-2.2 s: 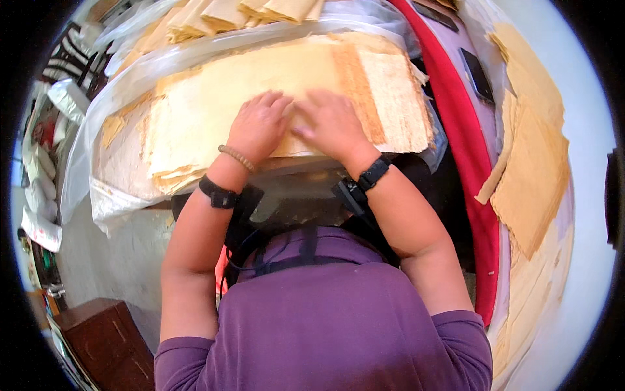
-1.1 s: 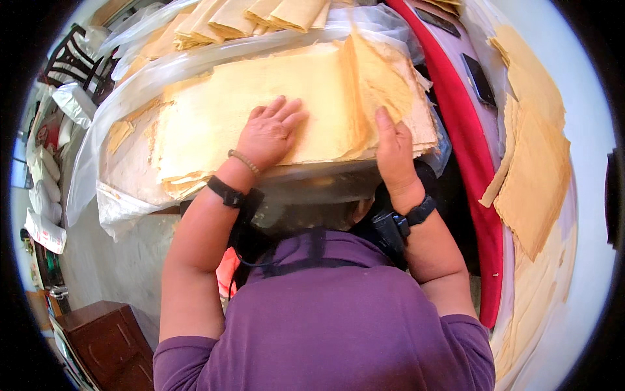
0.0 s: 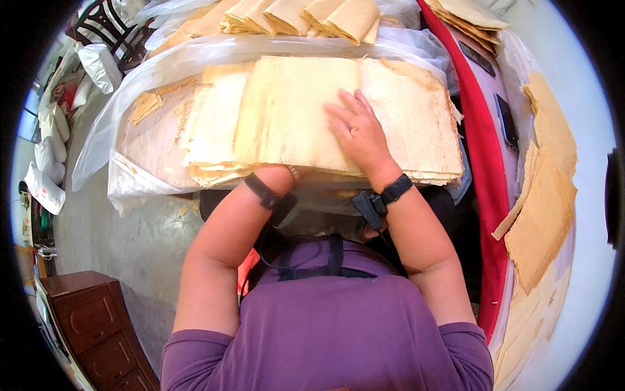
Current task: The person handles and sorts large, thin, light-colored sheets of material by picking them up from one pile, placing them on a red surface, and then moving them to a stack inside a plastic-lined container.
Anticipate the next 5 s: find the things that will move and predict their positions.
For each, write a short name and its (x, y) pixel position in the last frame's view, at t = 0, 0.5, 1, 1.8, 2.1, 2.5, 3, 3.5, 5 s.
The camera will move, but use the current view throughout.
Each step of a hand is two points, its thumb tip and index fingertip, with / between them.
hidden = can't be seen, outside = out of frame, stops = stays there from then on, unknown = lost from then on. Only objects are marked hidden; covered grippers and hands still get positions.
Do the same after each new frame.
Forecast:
layered tan and cream sheets: (298, 112) (297, 113) (298, 114) (304, 117) (303, 116) (300, 120) (281, 120) (291, 117) (351, 132)
left hand: (332, 140)/(335, 127) (337, 155)/(343, 145) (345, 155)/(347, 141) (306, 91)/(304, 86) (308, 69)/(301, 59) (294, 70)/(286, 55) (312, 181)/(313, 143) (313, 176)/(314, 147) (337, 243)/(352, 235)
right hand: (332, 120)/(330, 104) (328, 114)/(324, 100) (332, 111)/(327, 98) (327, 119)/(328, 106) (323, 125)/(329, 106) (318, 127)/(325, 105) (321, 120)/(326, 100) (353, 109)/(359, 110) (395, 173)/(379, 165)

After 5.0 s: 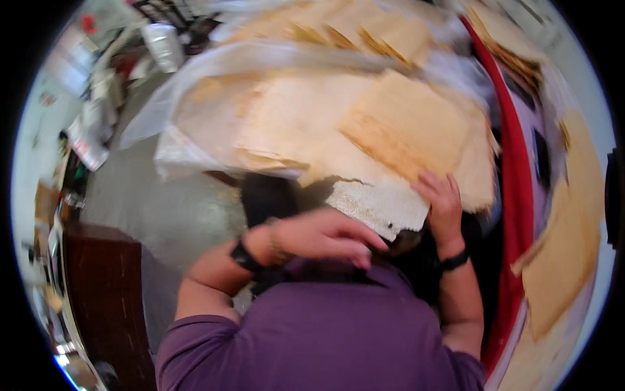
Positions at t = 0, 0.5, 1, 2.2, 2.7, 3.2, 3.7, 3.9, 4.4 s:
layered tan and cream sheets: (395, 147) (411, 159) (416, 152) (418, 135) (409, 137) (418, 143) (407, 137) (408, 135) (377, 23)
left hand: (362, 244)/(378, 241) (332, 170)/(369, 144) (364, 159)/(376, 151) (372, 141)/(387, 130) (360, 111)/(350, 118) (421, 159)/(429, 123) (387, 153)/(395, 122) (372, 131)/(387, 120) (354, 24)/(346, 12)
right hand: (430, 194)/(416, 183) (447, 204)/(435, 192) (453, 188)/(446, 180) (452, 173)/(450, 156) (454, 143)/(456, 145) (450, 142)/(457, 148) (422, 148)/(434, 127) (439, 143)/(448, 127) (471, 146)/(469, 136)

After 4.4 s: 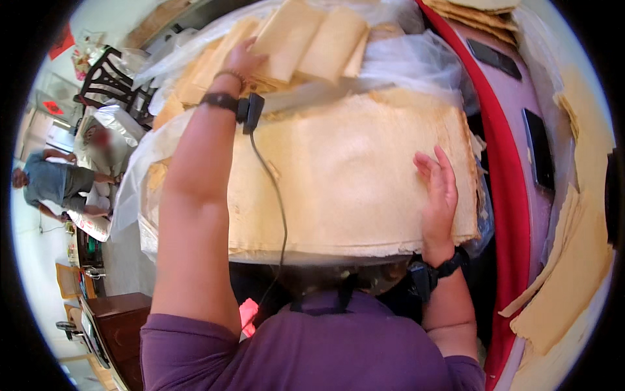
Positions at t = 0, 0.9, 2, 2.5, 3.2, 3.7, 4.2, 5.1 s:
long cream sheet: (342, 176) (360, 179) (362, 182) (328, 174) (333, 181) (340, 178) (346, 171) (363, 181)
left hand: (263, 53)/(254, 40) (390, 226)/(398, 205) (402, 227)/(410, 216) (316, 252)/(333, 250) (214, 218)/(216, 216) (198, 210)/(206, 209) (240, 223)/(248, 221) (308, 222)/(316, 217)
right hand: (436, 166)/(435, 146) (486, 246)/(475, 230) (426, 242)/(418, 226) (462, 232)/(459, 221) (437, 226)/(426, 220) (414, 229)/(399, 226) (466, 324)/(484, 315) outside

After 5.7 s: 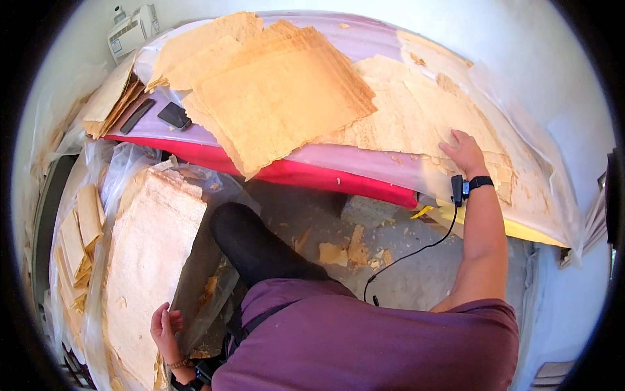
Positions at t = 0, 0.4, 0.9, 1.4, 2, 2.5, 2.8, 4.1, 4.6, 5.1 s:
long cream sheet: (148, 259) (149, 258) (165, 205) (165, 205) (165, 205) (165, 205) (165, 205) (138, 327) (134, 305) (134, 264)
tan rectangular sheet: (449, 115) (447, 103) outside (106, 286) (137, 295) (141, 282) (140, 281) (135, 307) (132, 284) (152, 231)
left hand: (162, 309)/(166, 302) (168, 307)/(172, 301) (188, 296)/(190, 289) (177, 262)/(201, 242) (120, 329)/(120, 328) (122, 320)/(117, 320) (122, 329)/(112, 329) (144, 381)/(154, 383) (126, 333)/(120, 329) (152, 271)/(147, 261)
right hand: (443, 144)/(453, 128) (454, 130)/(458, 127) outside (102, 51)/(112, 41) (188, 235)/(193, 236) (185, 239)/(185, 217) (186, 248)/(181, 221) (163, 286)/(145, 276) (162, 291)/(146, 278) (165, 283)/(158, 277)

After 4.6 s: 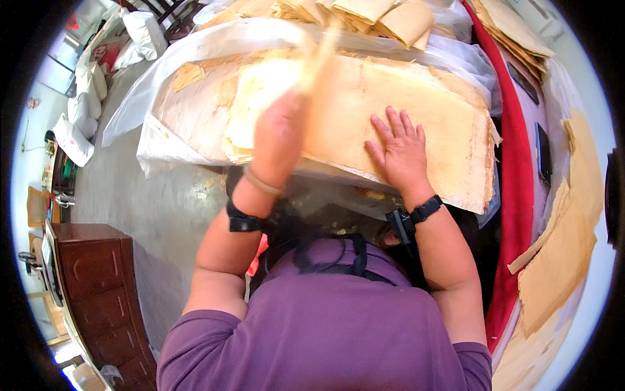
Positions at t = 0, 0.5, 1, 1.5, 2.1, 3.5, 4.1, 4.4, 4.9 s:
long cream sheet: (352, 112) (404, 109) (414, 119) (407, 121) (408, 133) (407, 157) (404, 126) (392, 120) (388, 120)
tan rectangular sheet: (391, 117) (454, 150) (454, 154) hidden hidden hidden hidden hidden hidden
left hand: (307, 103)/(307, 89) (412, 148)/(420, 136) (412, 143)/(421, 129) (390, 137)/(395, 129) (375, 115)/(376, 91) (329, 170)/(372, 162) (351, 125)/(348, 131) (351, 121)/(345, 127) (361, 147)/(372, 120)
right hand: (367, 142)/(376, 117) (379, 146)/(381, 134) (402, 140)/(405, 125) (464, 121)/(443, 115) (450, 152)/(460, 134) (406, 216)/(389, 216) (408, 175)/(417, 141) (393, 152)/(397, 122) (411, 151)/(411, 123)

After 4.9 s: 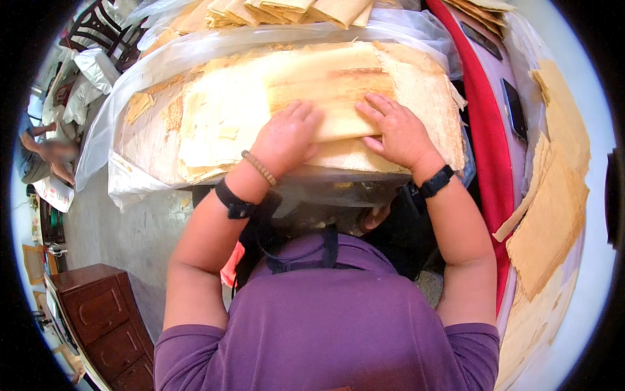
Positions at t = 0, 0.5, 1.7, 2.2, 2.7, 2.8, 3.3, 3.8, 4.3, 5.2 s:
long cream sheet: (332, 108) (336, 138) (319, 120) (327, 60) outside outside (269, 1) (269, 1) (269, 1) hidden
long cream sheet: hidden hidden hidden (336, 113) (336, 113) (336, 113) (336, 113) (300, 103) (306, 105) (335, 96)
left hand: (313, 140)/(320, 110) (273, 145)/(284, 138) (323, 154)/(313, 107) (291, 81)/(304, 63) (273, 8)/outside (278, 12)/outside (383, 164)/(391, 139) (380, 133)/(380, 128) (373, 148)/(381, 137) (300, 104)/(293, 87)
right hand: (368, 134)/(362, 105) (391, 148)/(386, 137) (328, 136)/(330, 104) (398, 112)/(403, 87) (391, 125)/(397, 104) (391, 121)/(396, 101) (472, 178)/(462, 164) (459, 185)/(450, 171) (466, 157)/(461, 156) (397, 142)/(388, 138)

